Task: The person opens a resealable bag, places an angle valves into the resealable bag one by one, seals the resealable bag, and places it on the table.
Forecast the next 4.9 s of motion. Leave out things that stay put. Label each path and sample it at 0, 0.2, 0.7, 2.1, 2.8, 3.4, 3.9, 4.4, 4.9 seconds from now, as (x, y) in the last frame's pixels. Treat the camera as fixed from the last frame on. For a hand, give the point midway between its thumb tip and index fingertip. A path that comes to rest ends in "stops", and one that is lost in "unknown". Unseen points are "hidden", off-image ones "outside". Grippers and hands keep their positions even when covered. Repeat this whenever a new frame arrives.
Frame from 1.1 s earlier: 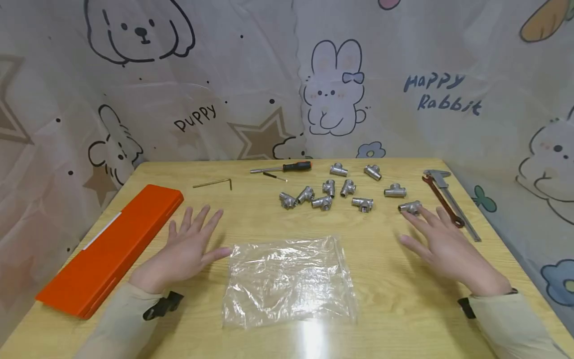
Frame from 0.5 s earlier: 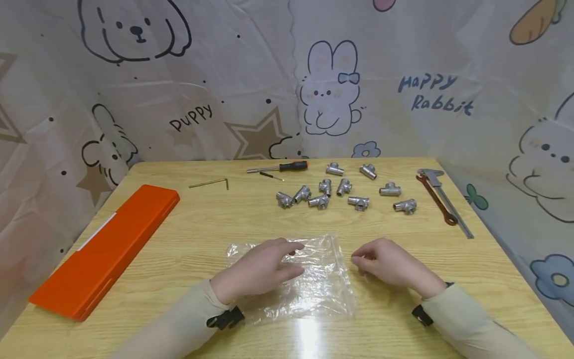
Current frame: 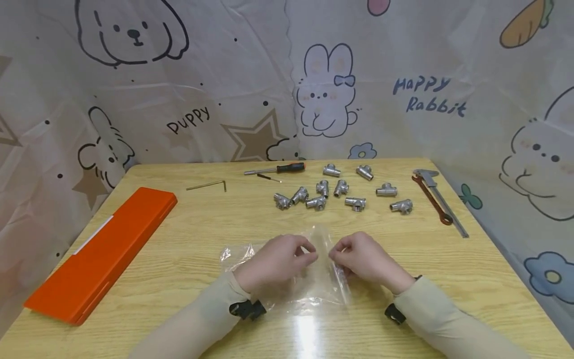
clear plastic resealable bag: (291, 281) (290, 248) (290, 221) (293, 231) (287, 242) (291, 208) (293, 212) (285, 209) (277, 226)
left hand: (316, 251) (316, 231) (299, 214) (288, 222) (295, 216) (263, 200) (271, 203) (255, 205) (265, 208)
right hand: (329, 254) (321, 227) (300, 211) (311, 218) (300, 222) (323, 210) (313, 215) (314, 219) (313, 221)

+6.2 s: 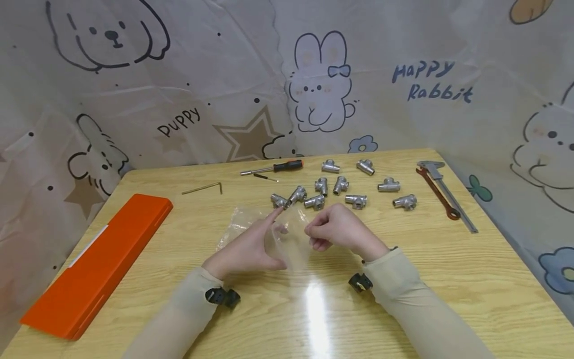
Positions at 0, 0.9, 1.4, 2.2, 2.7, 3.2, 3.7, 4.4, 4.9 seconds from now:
clear plastic resealable bag: (274, 235) (276, 237) (274, 250) (254, 257) (254, 257) (252, 257) (254, 257) (255, 256) (247, 257)
silver angle valve: (279, 200) (279, 200) (279, 200) (279, 200) (279, 200) (275, 202) (273, 198) (291, 244) (269, 253)
left hand: (285, 233) (285, 242) (284, 242) (269, 250) (269, 250) (268, 248) (267, 247) (276, 246) (278, 251)
right hand: (306, 233) (306, 235) (308, 245) (298, 198) (278, 197) (278, 203) (277, 200) (293, 245) (271, 255)

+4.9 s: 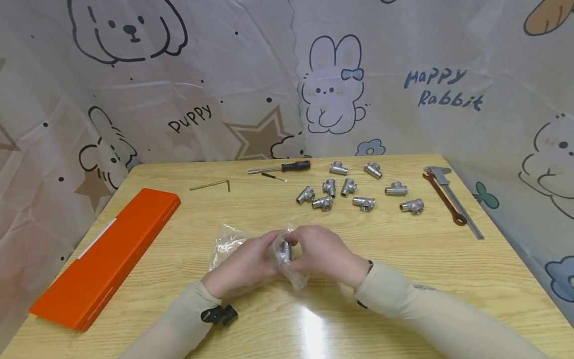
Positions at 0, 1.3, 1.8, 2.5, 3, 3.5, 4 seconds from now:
silver angle valve: (306, 194) (306, 194) (306, 194) (310, 191) (313, 188) (313, 249) (301, 264)
right hand: (282, 254) (335, 203) (302, 190) (300, 194) (310, 199) (317, 246) (301, 264)

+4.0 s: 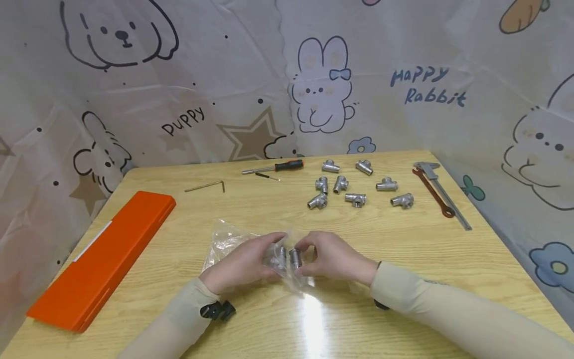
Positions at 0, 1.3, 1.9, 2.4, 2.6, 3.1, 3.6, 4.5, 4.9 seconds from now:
silver angle valve: (294, 259) (283, 259) (282, 258) (283, 258) (281, 258) (282, 259) (282, 258) hidden hidden
silver angle valve: (317, 201) (317, 201) (317, 201) (318, 203) (318, 203) (318, 205) (301, 253) (283, 256) (283, 259)
right hand: (294, 259) (325, 203) (308, 196) (314, 202) (317, 206) (317, 211) (305, 251) (281, 261) (299, 248)

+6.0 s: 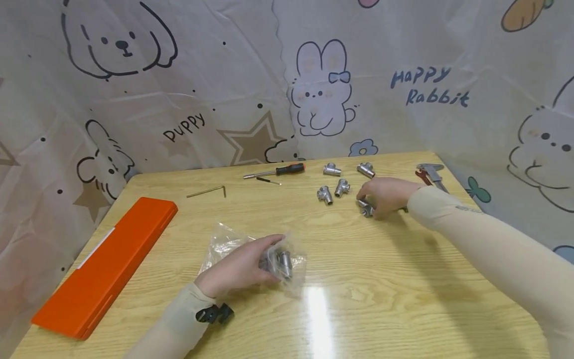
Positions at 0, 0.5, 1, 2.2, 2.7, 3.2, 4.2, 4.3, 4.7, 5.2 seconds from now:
clear plastic resealable bag: (253, 257) (253, 257) (250, 257) (243, 253) stops
silver angle valve: (365, 206) (334, 241) (294, 260) (279, 258) (280, 259) (275, 259) stops
silver angle valve: (406, 204) (406, 204) (406, 204) (406, 204) (406, 204) (405, 208) (404, 215) (404, 219) (372, 234) (309, 255)
right hand: (364, 207) (332, 239) (294, 260) (274, 259) (278, 259) (358, 199) (401, 214) (400, 219) (368, 232) (308, 254)

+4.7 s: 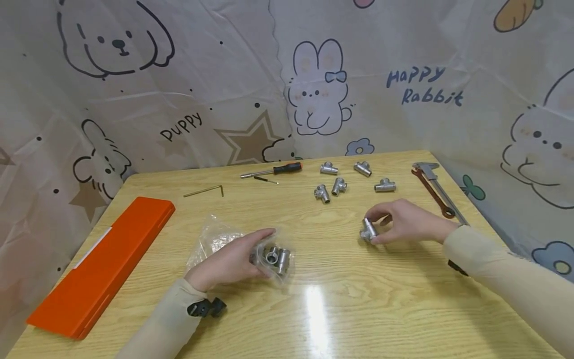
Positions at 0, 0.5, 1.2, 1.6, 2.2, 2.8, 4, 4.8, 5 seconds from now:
silver angle valve: (369, 231) (306, 253) (272, 251) (270, 252) (276, 256) (282, 261) (281, 260) hidden hidden
silver angle valve: (322, 193) (322, 193) (322, 193) (322, 193) (322, 193) (322, 193) (318, 199) (273, 253) (264, 254)
right hand: (364, 230) (306, 252) (262, 255) (261, 258) (257, 258) (323, 209) (319, 199) (276, 254) (264, 256)

